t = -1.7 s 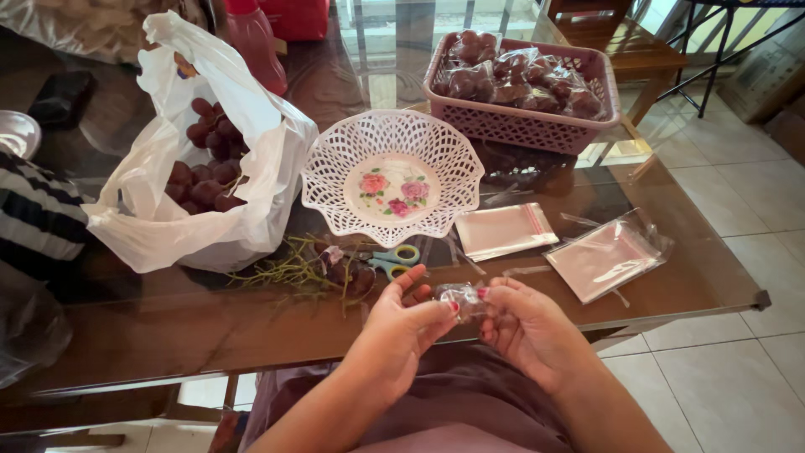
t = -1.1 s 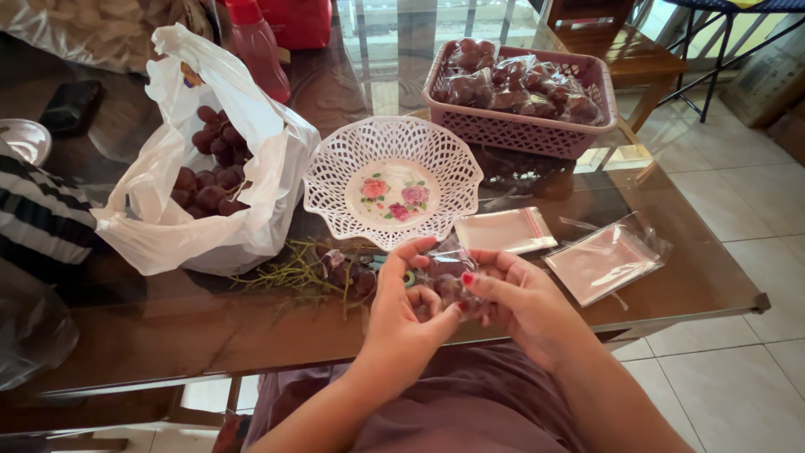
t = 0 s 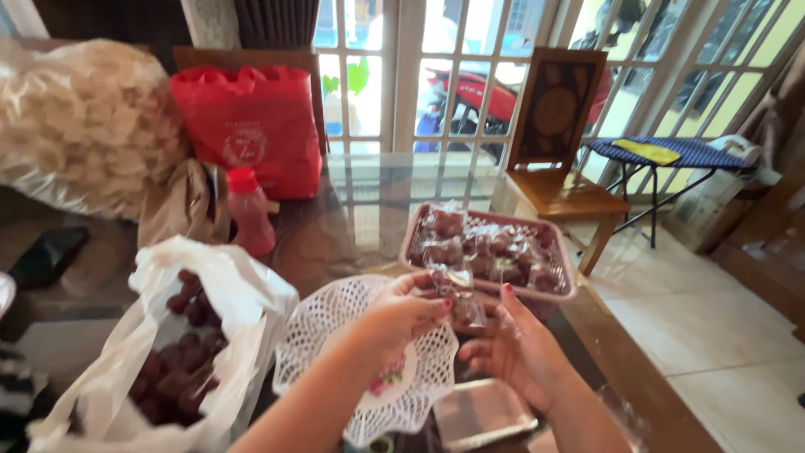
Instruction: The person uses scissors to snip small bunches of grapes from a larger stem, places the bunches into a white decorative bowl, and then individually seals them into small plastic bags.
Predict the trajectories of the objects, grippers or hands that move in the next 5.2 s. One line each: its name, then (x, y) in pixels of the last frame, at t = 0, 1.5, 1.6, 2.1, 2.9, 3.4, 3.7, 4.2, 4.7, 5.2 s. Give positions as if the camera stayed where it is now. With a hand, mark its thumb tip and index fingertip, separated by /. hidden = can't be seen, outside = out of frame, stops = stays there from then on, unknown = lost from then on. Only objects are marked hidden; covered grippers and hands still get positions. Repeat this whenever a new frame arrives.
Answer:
white plastic bag: (176, 359) (176, 359) (176, 359) (170, 357) (187, 352) (169, 360) (167, 352) (159, 364) (177, 360) (199, 362)
large bunch of red grapes: (174, 380) (174, 380) (174, 380) (174, 380) (174, 380) (167, 345) (175, 360) (160, 364) (123, 372) (85, 317)
left hand: (442, 304)/(443, 276) (403, 400)/(406, 375) (364, 388)/(350, 354) (183, 325)/(185, 304) (211, 313)/(226, 307) (183, 325)/(193, 315) (188, 344)/(190, 326) (186, 413)/(96, 345) (175, 420)/(64, 366) (178, 390)/(138, 357)
right hand: (509, 295)/(468, 308) (387, 347)/(392, 329) (356, 343)/(366, 336) (231, 312)/(224, 300) (227, 319)/(215, 327) (227, 329)/(239, 301) (253, 388)/(277, 377) (186, 360)/(217, 347) (174, 309)/(184, 307) (185, 227)/(185, 241)

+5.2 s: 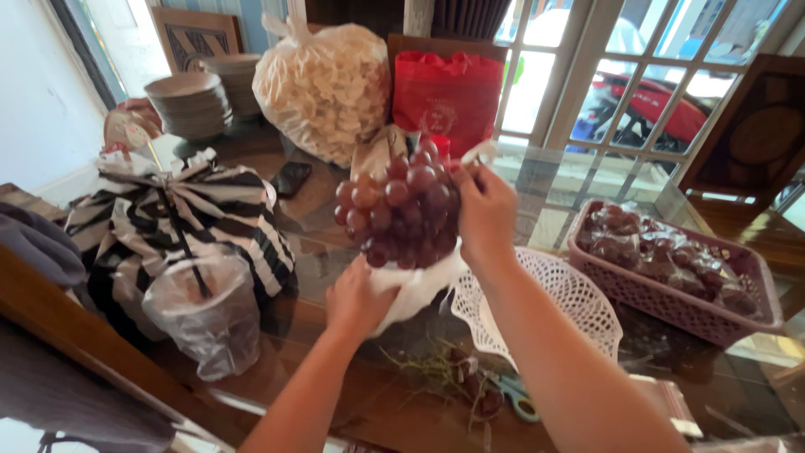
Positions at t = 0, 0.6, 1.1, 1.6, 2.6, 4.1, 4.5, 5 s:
white plastic bag: (409, 277) (398, 290) (375, 258) (399, 262) (392, 264) stops
large bunch of red grapes: (400, 210) (378, 219) (495, 260) (556, 289) (556, 312) (556, 312) (564, 312) (553, 320)
light blue scissors: (513, 394) (513, 394) (513, 394) (513, 394) (514, 394) (606, 381) (599, 345) (578, 327)
left hand: (398, 291)/(373, 260) (393, 329)/(359, 299) (448, 301)/(448, 275) (501, 255)/(492, 266) (524, 291)/(521, 297) (535, 314)/(535, 303) (586, 287)/(586, 271) (583, 285)/(583, 281)
right hand: (457, 166)/(450, 178) (452, 171)/(438, 168) (556, 187)/(544, 192) (585, 252)/(577, 251) (531, 405)/(537, 395) (612, 387)/(611, 421) (630, 337)/(601, 377) (605, 320)/(578, 350)

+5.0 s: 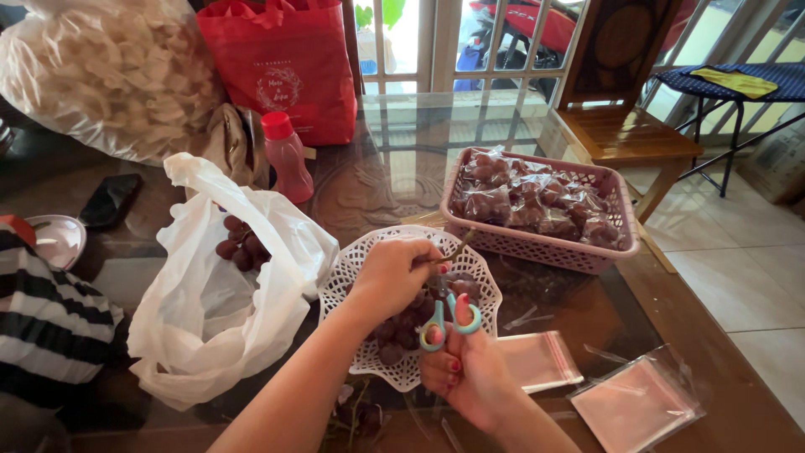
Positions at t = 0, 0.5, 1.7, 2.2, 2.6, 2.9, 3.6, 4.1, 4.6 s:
large bunch of red grapes: (418, 312) (407, 309) (399, 311) (401, 271) (397, 283) (378, 312) (204, 276) (183, 319) (222, 302)
small cluster of red grapes: hidden hidden hidden (405, 351) (405, 351) (405, 351) (405, 351) (405, 351) (453, 347)
light blue scissors: (447, 311) (453, 310) (452, 312) (461, 314) (485, 284) (459, 290) (283, 253) (322, 292) (487, 319)
left hand: (440, 267)/(440, 261) (430, 257)/(424, 258) (411, 247)/(410, 241) (400, 202)/(404, 204) (387, 202)/(393, 205) (373, 220)/(375, 229) (155, 171)/(153, 186) (231, 279)/(185, 239) (453, 369)/(445, 330)
right hand: (467, 300)/(444, 343) (482, 296)/(469, 351) (479, 294)/(468, 353) (490, 297)/(482, 363) (504, 281)/(473, 309) (474, 295)/(438, 319) (283, 248)/(250, 281) (319, 291)/(315, 309) (484, 333)/(479, 362)

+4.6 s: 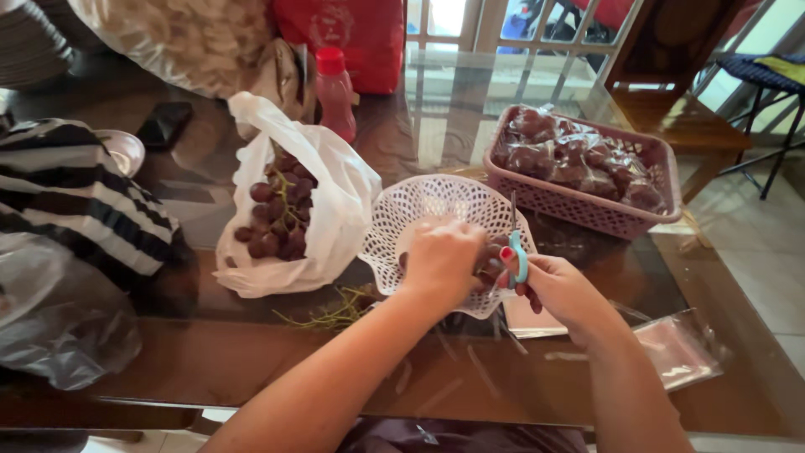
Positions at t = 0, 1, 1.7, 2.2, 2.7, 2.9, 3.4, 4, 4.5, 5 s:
small cluster of red grapes: (484, 264) (457, 233) (445, 231) (454, 239) (455, 237) (457, 236) (459, 236) (457, 236) (452, 231) (457, 255)
light blue scissors: (516, 248) (512, 222) (474, 259) (498, 255) (492, 267) (473, 266) (477, 258) (482, 253) (511, 262) (481, 290)
left hand: (481, 286)/(477, 250) (439, 270)/(433, 229) (419, 244)/(417, 223) (443, 234)/(442, 224) (439, 219)/(440, 215) (444, 215)/(446, 215) (447, 214)/(451, 214) (455, 210)/(457, 207) (440, 194)/(439, 193) (442, 236)/(443, 232)
right hand: (512, 260)/(504, 286) (507, 235)/(493, 257) (488, 260)/(489, 305) (506, 260)/(500, 299) (497, 269)/(501, 310) (477, 280)/(496, 310) (486, 271)/(509, 290) (483, 266)/(508, 282) (533, 263)/(523, 313) (488, 300)/(490, 341)

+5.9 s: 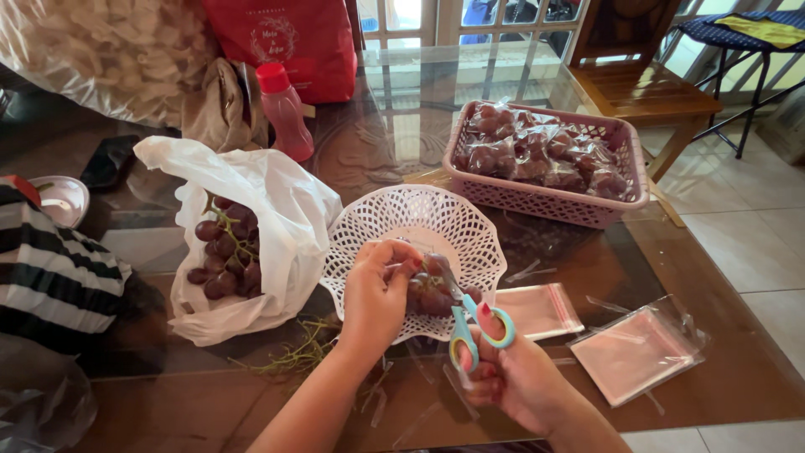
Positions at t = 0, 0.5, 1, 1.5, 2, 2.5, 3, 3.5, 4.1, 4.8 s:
small cluster of red grapes: (430, 289) (428, 287) (429, 293) (428, 290) (429, 301) (432, 301) (413, 266) (415, 266) (419, 268) (421, 272)
light blue scissors: (465, 310) (462, 321) (463, 316) (458, 291) (448, 262) (442, 250) (451, 292) (453, 286) (446, 284) (461, 268)
left hand: (410, 263)/(415, 260) (416, 262)/(417, 261) (425, 270)/(424, 268) (424, 255)/(424, 255) (429, 279)/(435, 275) (430, 286)/(432, 278) (405, 232)/(407, 231) (409, 232)/(411, 235) (415, 238)/(413, 249) (411, 234)/(402, 239)
right hand: (488, 307)/(473, 365) (479, 327)/(473, 379) (474, 319)/(480, 367) (465, 297)/(474, 330) (456, 286)/(453, 274) (442, 278)/(435, 272) (469, 299)/(456, 345) (472, 296)/(462, 340) (458, 295)/(447, 338) (479, 269)/(467, 318)

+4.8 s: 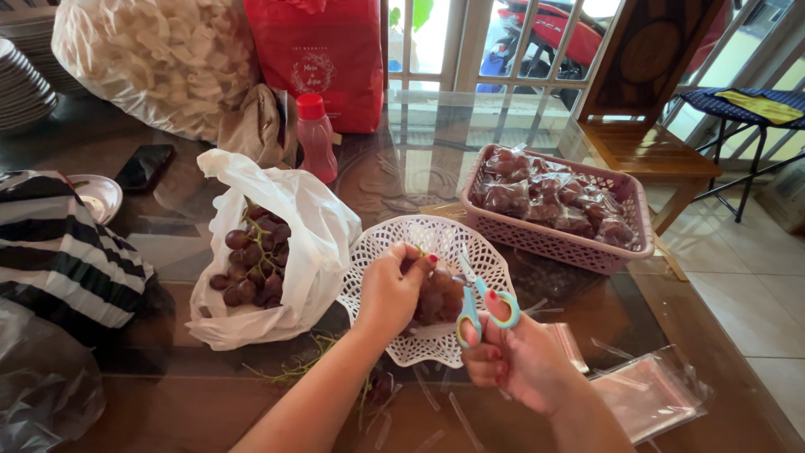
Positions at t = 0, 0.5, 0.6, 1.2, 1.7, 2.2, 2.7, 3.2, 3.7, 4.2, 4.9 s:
small cluster of red grapes: (436, 296) (434, 293) (432, 290) (434, 294) (437, 284) (439, 284) (438, 280) (436, 294) (436, 304) (418, 273) (432, 278)
light blue scissors: (477, 293) (471, 299) (458, 313) (467, 316) (454, 323) (455, 322) (480, 268) (463, 264) (552, 222) (470, 303) (445, 302)
left hand: (430, 259)/(420, 263) (420, 251)/(412, 255) (420, 249)/(411, 254) (425, 257)/(422, 254) (425, 259)/(419, 257) (426, 256)/(421, 254) (438, 239)/(426, 242) (436, 269)/(434, 255) (435, 284)/(429, 282) (412, 242)/(404, 245) (418, 245)/(413, 252)
right hand: (494, 295)/(480, 342) (476, 307)/(465, 342) (471, 322)/(467, 364) (486, 311)/(489, 365) (459, 338)/(461, 375) (461, 345)/(461, 369) (469, 282)/(461, 286) (452, 280)/(446, 291) (532, 228)/(517, 244) (477, 316)/(485, 350) (455, 320)/(453, 349)

